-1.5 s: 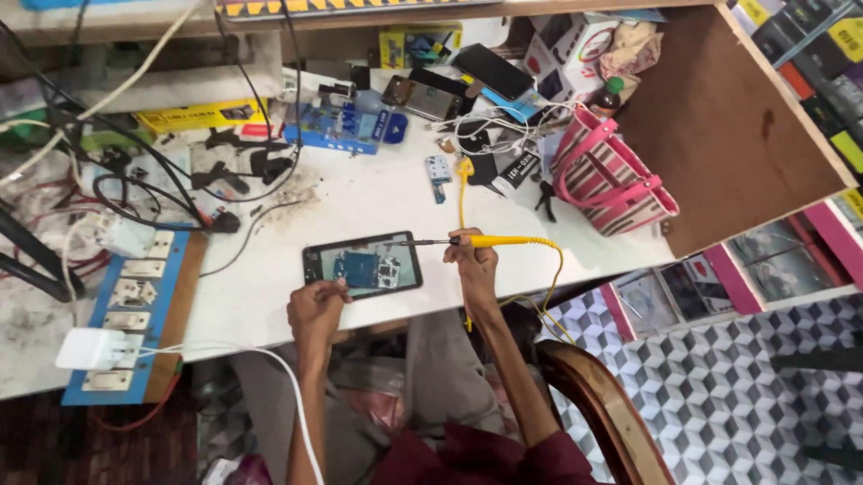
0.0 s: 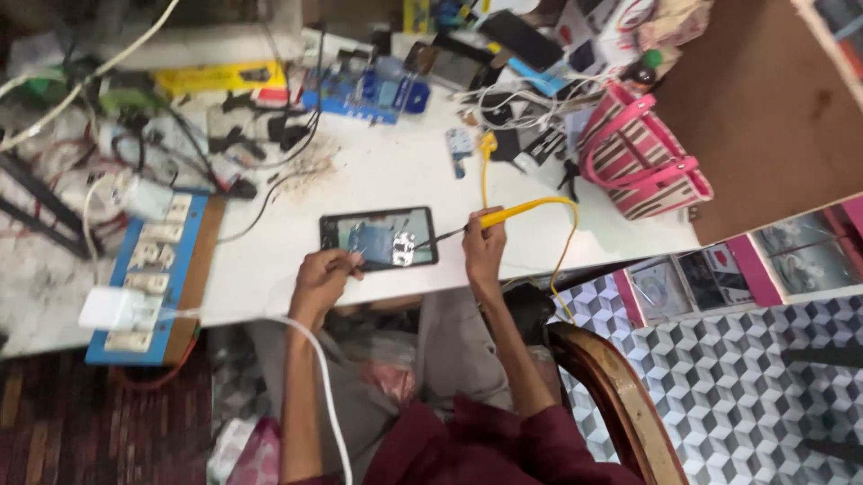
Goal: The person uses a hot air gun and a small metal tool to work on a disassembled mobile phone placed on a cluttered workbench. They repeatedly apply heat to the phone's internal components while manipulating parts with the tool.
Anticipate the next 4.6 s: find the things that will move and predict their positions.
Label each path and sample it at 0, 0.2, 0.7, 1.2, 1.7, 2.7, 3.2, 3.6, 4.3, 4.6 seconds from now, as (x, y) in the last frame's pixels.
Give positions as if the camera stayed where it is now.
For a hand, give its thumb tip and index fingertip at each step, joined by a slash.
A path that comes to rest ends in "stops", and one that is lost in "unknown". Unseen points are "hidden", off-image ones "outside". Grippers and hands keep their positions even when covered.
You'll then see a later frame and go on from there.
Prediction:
yellow soldering iron: (491, 220) (490, 219) (493, 227) (637, 205) (581, 218) (492, 239) (495, 240) (493, 236) (484, 186) (490, 188)
metal tweezers: (349, 259) (343, 248) (343, 257) (344, 253) (339, 261) (348, 256) (342, 263) (349, 248) (323, 262) (323, 253)
left hand: (356, 254)/(359, 264) (352, 246)/(350, 261) (345, 244)/(346, 268) (347, 241)/(346, 270) (341, 244)/(348, 267) (349, 249)/(353, 259) (343, 255)/(348, 262) (353, 250)/(361, 257) (320, 266)/(333, 261) (326, 252)/(337, 247)
right hand: (474, 214)/(474, 218) (471, 216)/(473, 219) (475, 219)/(475, 223) (628, 187)/(619, 189) outside (475, 227)/(472, 233) (476, 231)/(474, 239) (475, 228)/(473, 235) (463, 191)/(461, 182) (464, 187)/(463, 181)

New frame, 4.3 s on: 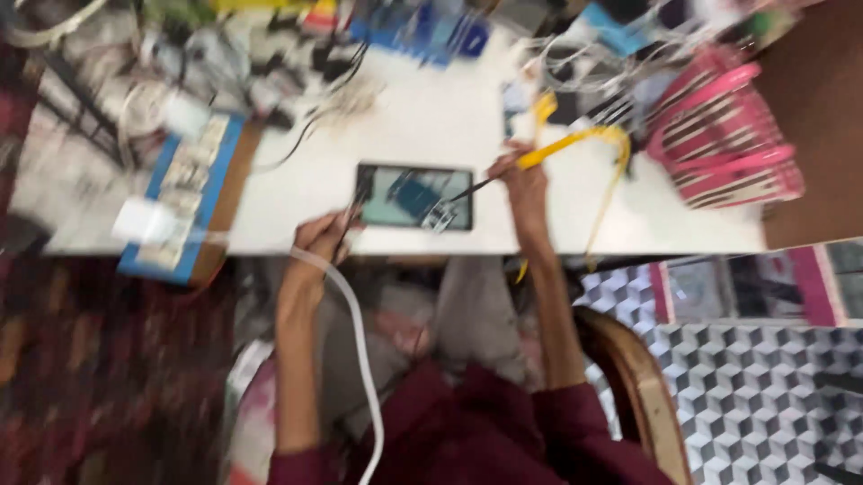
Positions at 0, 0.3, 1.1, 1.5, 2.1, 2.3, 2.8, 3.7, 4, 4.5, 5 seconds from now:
yellow soldering iron: (530, 159) (537, 163) (437, 215) (472, 203) (465, 211) (452, 215) (520, 208) (529, 221) (526, 223) (517, 227) (531, 232)
blue phone circuit board: (421, 202) (421, 202) (402, 215) (431, 204) (422, 214) (415, 220) (401, 206) (409, 201) (404, 199) (406, 198) (412, 205)
metal tweezers: (347, 218) (347, 210) (354, 194) (352, 209) (377, 212) (377, 219) (369, 214) (374, 213) (373, 209) (374, 205) (379, 218)
left hand: (342, 222)/(357, 219) (350, 210)/(362, 205) (362, 191)/(373, 196) (365, 206)/(371, 207) (377, 215)/(379, 219) (381, 218)/(380, 223) (372, 213)/(369, 228) (379, 215)/(371, 217) (377, 207)/(373, 216) (377, 204)/(376, 216) (382, 223)/(375, 229)
right hand: (506, 162)/(505, 151) (508, 158)/(508, 151) (402, 240)/(444, 213) (433, 233)/(454, 203) (437, 242)/(447, 203) (428, 239)/(442, 201) (518, 185)/(494, 199) (521, 200)/(509, 208) (516, 200)/(506, 211) (507, 202)/(500, 216) (517, 205)/(504, 217)

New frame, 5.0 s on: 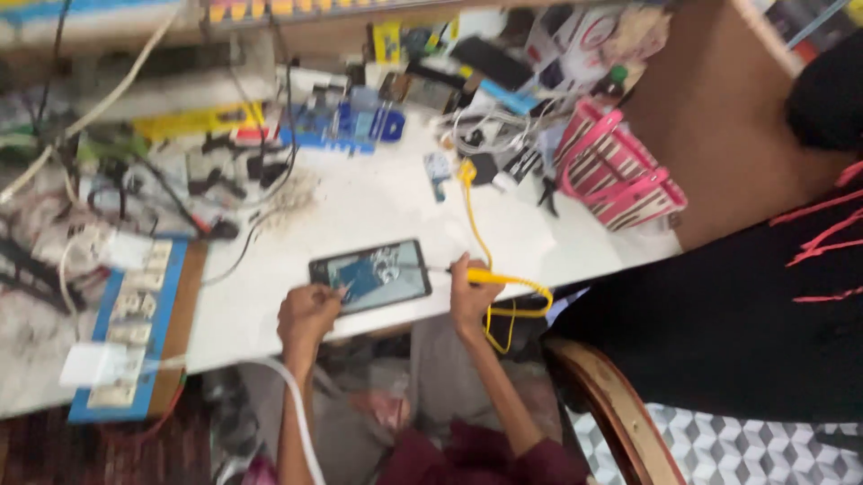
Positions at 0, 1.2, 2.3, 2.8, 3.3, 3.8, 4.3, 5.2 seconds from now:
yellow soldering iron: (480, 276) (474, 275) (487, 250) (487, 245) (482, 247) (494, 248) (470, 254) (478, 255)
right hand: (463, 254)/(454, 267) (458, 255)/(451, 266) (471, 243)/(467, 241) (473, 240)/(471, 238) (466, 246)/(466, 239) (477, 241)/(484, 234) (450, 251)/(460, 246) (483, 246)/(468, 252)

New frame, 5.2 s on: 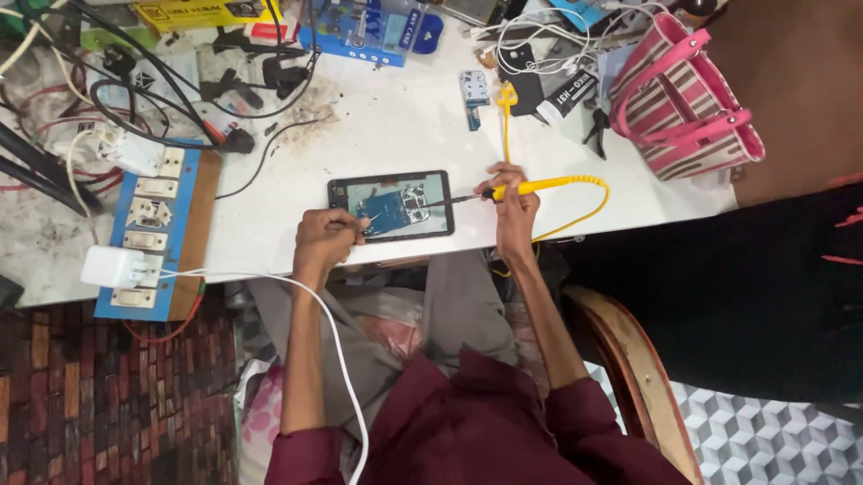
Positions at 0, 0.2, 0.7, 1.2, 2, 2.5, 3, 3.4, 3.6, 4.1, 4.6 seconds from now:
right hand: (516, 180)/(498, 185) (532, 175)/(510, 182) (505, 179)/(491, 186) (487, 181)/(487, 189) (484, 189)/(484, 194) (480, 192)/(482, 196) (479, 185)/(484, 187) (484, 179)/(487, 183) stops

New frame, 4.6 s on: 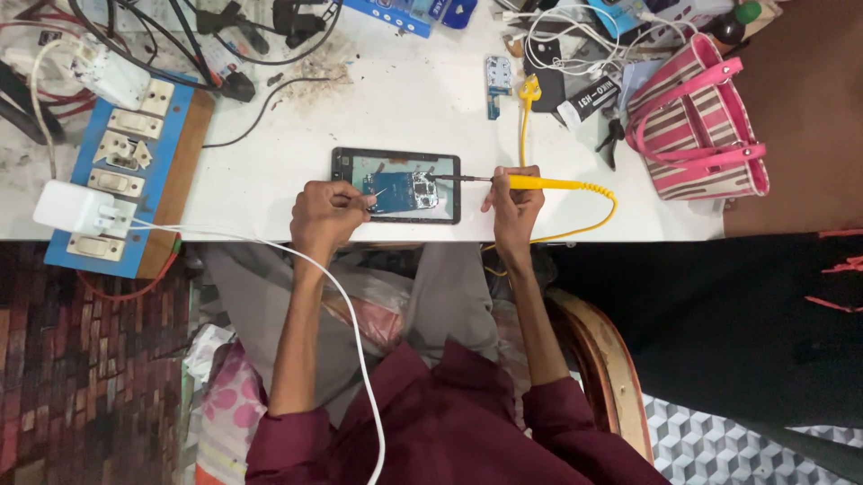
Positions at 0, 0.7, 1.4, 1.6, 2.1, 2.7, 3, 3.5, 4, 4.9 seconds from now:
yellow soldering iron: (519, 182) (516, 165) (515, 168) (537, 173) (528, 189) (521, 188) (519, 191) (521, 191) (517, 188) (530, 186)
right hand: (499, 170)/(501, 177) (493, 159)/(499, 166) (502, 156)/(502, 169) (523, 157)/(517, 172) (511, 173)/(510, 181) (502, 178)/(509, 183) (502, 179)/(509, 186) (503, 178)/(511, 183) (497, 175)/(505, 180) (514, 173)/(516, 180)

